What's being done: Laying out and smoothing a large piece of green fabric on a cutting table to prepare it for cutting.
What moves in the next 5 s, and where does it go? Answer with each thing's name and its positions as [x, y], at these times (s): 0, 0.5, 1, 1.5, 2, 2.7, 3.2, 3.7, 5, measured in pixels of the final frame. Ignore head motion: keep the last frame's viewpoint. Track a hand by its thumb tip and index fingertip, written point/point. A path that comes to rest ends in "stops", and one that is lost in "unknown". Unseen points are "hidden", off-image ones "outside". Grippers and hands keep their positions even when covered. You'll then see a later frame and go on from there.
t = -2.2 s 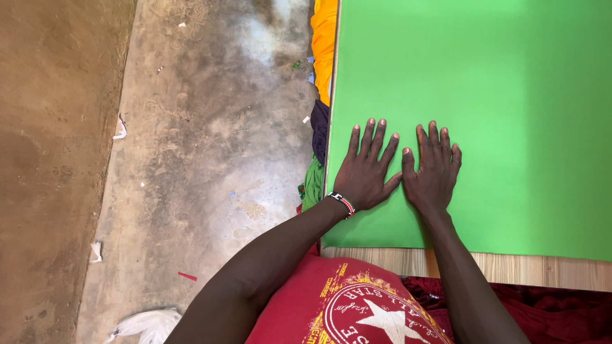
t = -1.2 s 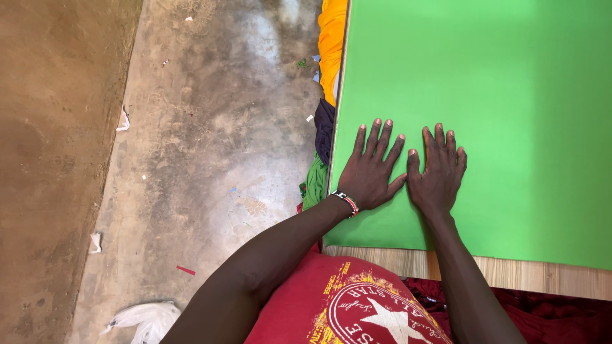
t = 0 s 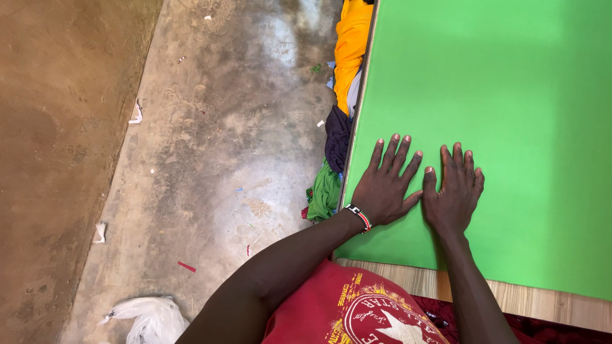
left hand: [425, 193]/[420, 155] [423, 194]/[420, 155] [398, 161]/[389, 129] [374, 137]/[362, 108] [372, 135]/[359, 107] [374, 132]/[363, 104] [375, 135]/[363, 106] [380, 137]/[366, 109] outside
right hand: [429, 169]/[443, 149] [429, 170]/[444, 149] [430, 170]/[445, 150] [431, 172]/[445, 150] [428, 141]/[439, 129] [365, 59]/[390, 36] [397, 83]/[424, 58] [600, 210]/outside outside

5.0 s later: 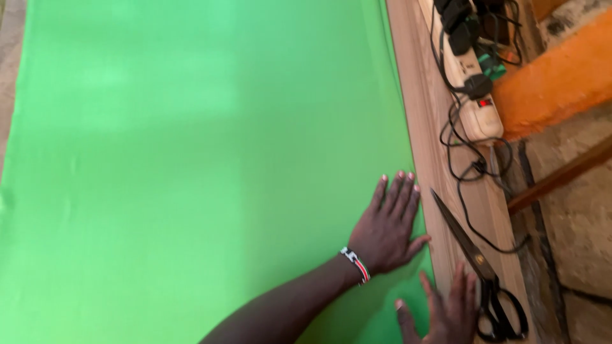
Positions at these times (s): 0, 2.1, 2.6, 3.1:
large green fabric: [215, 162] [225, 92] [214, 79] [212, 87]
right hand: [394, 299]/[426, 267] [373, 45]/[391, 33] [306, 39]/[330, 6] [319, 69]/[347, 32]

